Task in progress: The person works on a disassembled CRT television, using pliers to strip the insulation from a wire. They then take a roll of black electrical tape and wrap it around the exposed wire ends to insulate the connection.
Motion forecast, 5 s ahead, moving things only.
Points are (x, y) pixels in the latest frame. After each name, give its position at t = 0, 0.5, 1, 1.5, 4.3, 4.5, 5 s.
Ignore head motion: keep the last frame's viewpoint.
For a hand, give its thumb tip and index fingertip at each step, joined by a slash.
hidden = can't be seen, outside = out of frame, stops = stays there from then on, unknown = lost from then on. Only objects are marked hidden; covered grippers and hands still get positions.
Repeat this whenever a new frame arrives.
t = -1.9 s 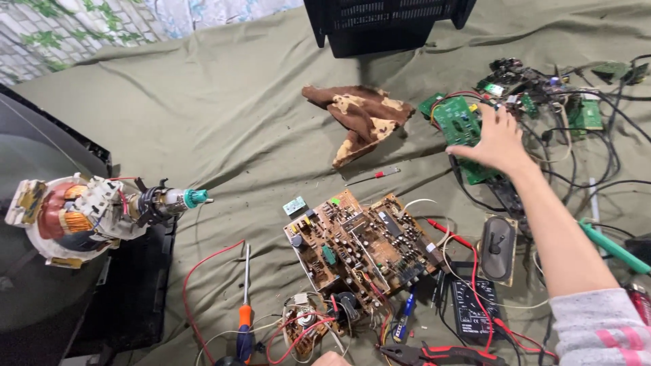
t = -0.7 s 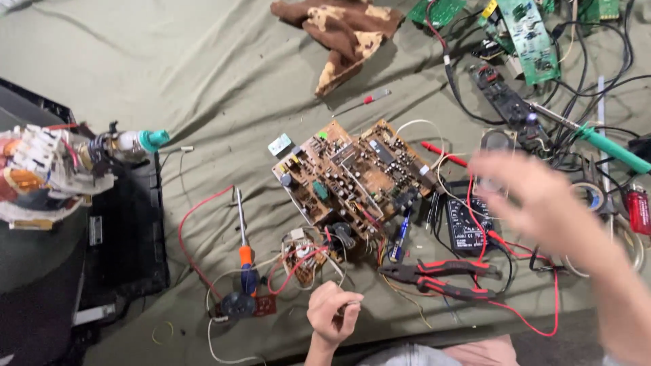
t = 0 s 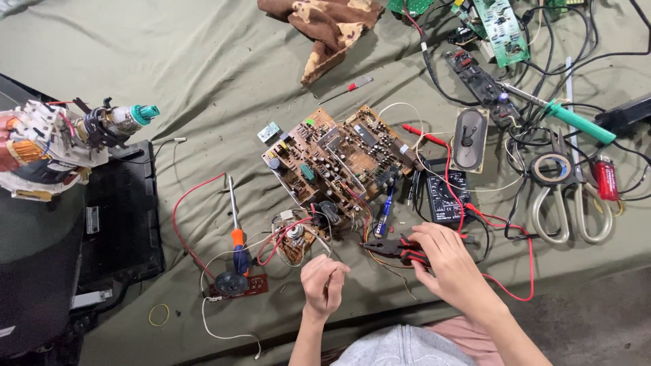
red and black pliers: (405, 249) (409, 251) (472, 244) (470, 245) (390, 231) stops
thin white wire: hidden hidden hidden hidden (319, 252) (317, 267) (328, 281)
left hand: (339, 269)/(347, 273) (331, 272)/(338, 281) (335, 272)/(342, 279) (339, 268)/(344, 275) (325, 272)/(311, 264) (303, 278)/(299, 275) (338, 323)/(323, 302)
right hand: (416, 263)/(410, 241) (421, 255)/(420, 240) (463, 256)/(485, 248) (479, 223)/(493, 228) (472, 232)/(465, 225) (390, 244)/(403, 235) (356, 271)/(379, 249)

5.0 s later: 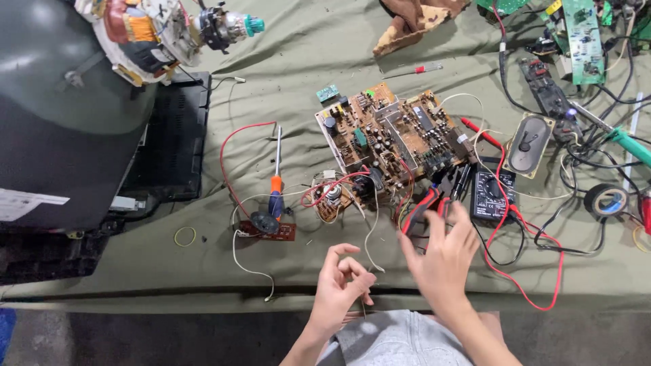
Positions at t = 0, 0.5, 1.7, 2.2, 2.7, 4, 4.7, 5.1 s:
thin white wire: (370, 236) (378, 239) (415, 232) (411, 232) (420, 233) (419, 217) (416, 201) (413, 203)
left hand: (373, 276)/(360, 255) (399, 288)/(388, 279) (432, 262)/(421, 247) (426, 257)/(414, 244) (430, 253)/(413, 243) (427, 250)/(426, 256) (399, 211)/(399, 210) (392, 200)/(393, 201)
right hand: (399, 234)/(427, 218) (392, 281)/(385, 282) (439, 282)/(448, 288) (435, 279)/(443, 281) (441, 275)/(447, 273) (432, 263)/(441, 276) (497, 226)/(492, 217) (595, 211)/(616, 200)

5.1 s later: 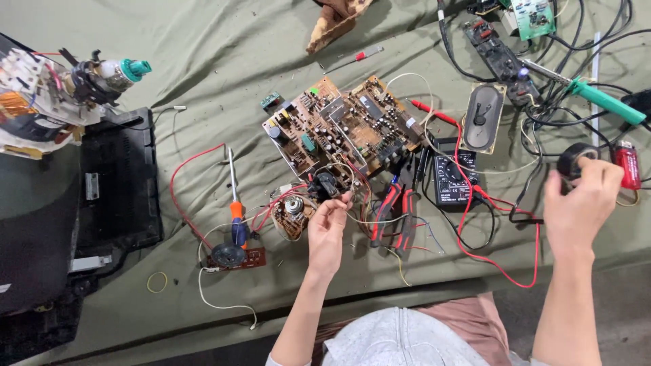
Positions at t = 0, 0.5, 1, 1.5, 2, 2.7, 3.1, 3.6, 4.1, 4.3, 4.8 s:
roll of black electrical tape: (577, 162) (460, 225) (395, 258) (400, 254) (399, 256) (397, 257) (397, 257) (400, 256) (395, 253) (391, 255) (391, 257)
left hand: (344, 208)/(346, 208) (346, 257)/(326, 254) (384, 280)/(375, 265) (389, 270)/(384, 267) (391, 268)/(385, 269) (393, 268)/(380, 264) (365, 261)/(381, 268) (388, 265)/(382, 260) (372, 261)/(381, 267) (364, 270)/(377, 272) (362, 269)/(368, 275)
right hand: (558, 176)/(576, 162) (449, 241)/(449, 236) (406, 284)/(406, 268) (420, 278)/(416, 265) (408, 282)/(411, 266) (409, 293)/(409, 268) (413, 295)/(407, 273) (406, 294)/(410, 271) (412, 293)/(409, 272) (404, 289)/(404, 272) (394, 287)/(395, 279)

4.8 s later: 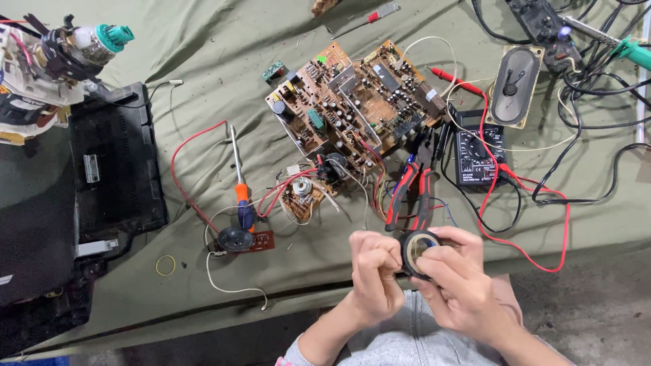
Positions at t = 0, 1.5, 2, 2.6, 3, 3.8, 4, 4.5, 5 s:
roll of black electrical tape: (420, 253) (434, 237) (455, 243) (401, 301) (639, 159) (616, 149) stops
small strip of black tape: hidden hidden hidden hidden (396, 238) (410, 278) (405, 280) (381, 276) (416, 277)
left hand: (383, 261)/(389, 267) (412, 255)/(410, 250) (427, 252)/(421, 249) (422, 227)/(420, 229) (395, 247)/(392, 237) (406, 287)/(415, 276) (392, 291)/(405, 279) (375, 284)/(386, 272) (394, 286)/(417, 274)
right hand: (418, 280)/(417, 270) (426, 254)/(427, 248) (442, 262)/(444, 245) (413, 319)/(409, 311) (630, 159)/(625, 182) (413, 284)/(416, 278) (405, 287)/(416, 285) (406, 291)/(400, 251) (425, 277)/(427, 276)

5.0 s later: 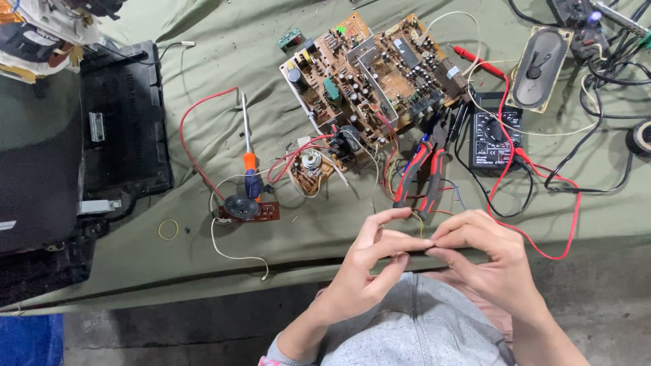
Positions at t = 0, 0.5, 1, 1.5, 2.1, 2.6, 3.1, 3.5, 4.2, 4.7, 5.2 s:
thin white wire: (375, 185) (375, 185) (378, 228) (372, 231) (379, 229) (387, 228) stops
small strip of black tape: (425, 250) (499, 196) (418, 226) (406, 248) (403, 259) (409, 266) (405, 264) (405, 266) (409, 265) (408, 263) (412, 250)
left hand: (402, 257)/(427, 245) (357, 226)/(348, 198) (389, 255)/(398, 232) (390, 270)/(401, 251) (395, 278)/(406, 280) (397, 273)/(406, 266) (396, 275)/(406, 261) (396, 276)/(406, 271) (391, 275)/(400, 285) (394, 281)/(403, 293) (391, 274)/(382, 250)
right hand: (433, 251)/(436, 251) (498, 218)/(509, 200) (429, 242)/(423, 228) (412, 252)/(414, 252) (403, 266)/(407, 263) (396, 269)/(411, 269) (402, 265)/(411, 270) (403, 268)/(410, 272) (401, 269)/(419, 268) (399, 270)/(417, 265) (406, 266)/(416, 256)

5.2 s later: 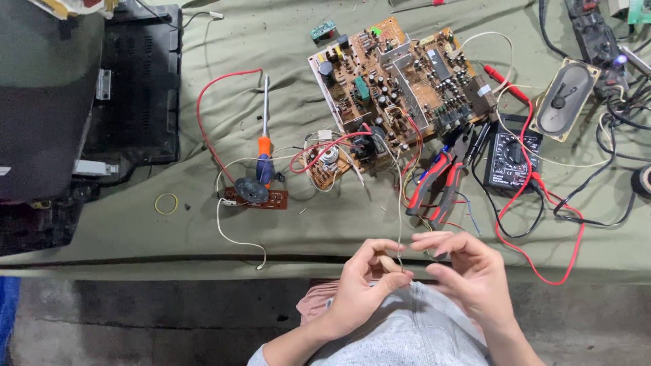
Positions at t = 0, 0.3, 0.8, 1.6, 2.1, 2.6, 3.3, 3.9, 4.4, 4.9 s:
small strip of black tape: (435, 254) (429, 259) (412, 264) (408, 260) (403, 256) (402, 252) (404, 254) (397, 258) stops
left hand: (407, 276)/(400, 252) (400, 275)/(404, 259) (403, 277)/(402, 261) (401, 276)/(398, 265) (391, 261)/(393, 265) (392, 264)/(392, 257) (386, 263)/(375, 248) (391, 268)/(380, 256) (390, 266)/(384, 255) (389, 263)/(387, 249)
right hand: (428, 270)/(438, 261) (432, 266)/(436, 262) (414, 273)/(417, 273) (404, 263)/(411, 265) (398, 262)/(408, 264) (398, 257)/(405, 261) (405, 257)/(410, 260) (401, 261)/(402, 264) stops

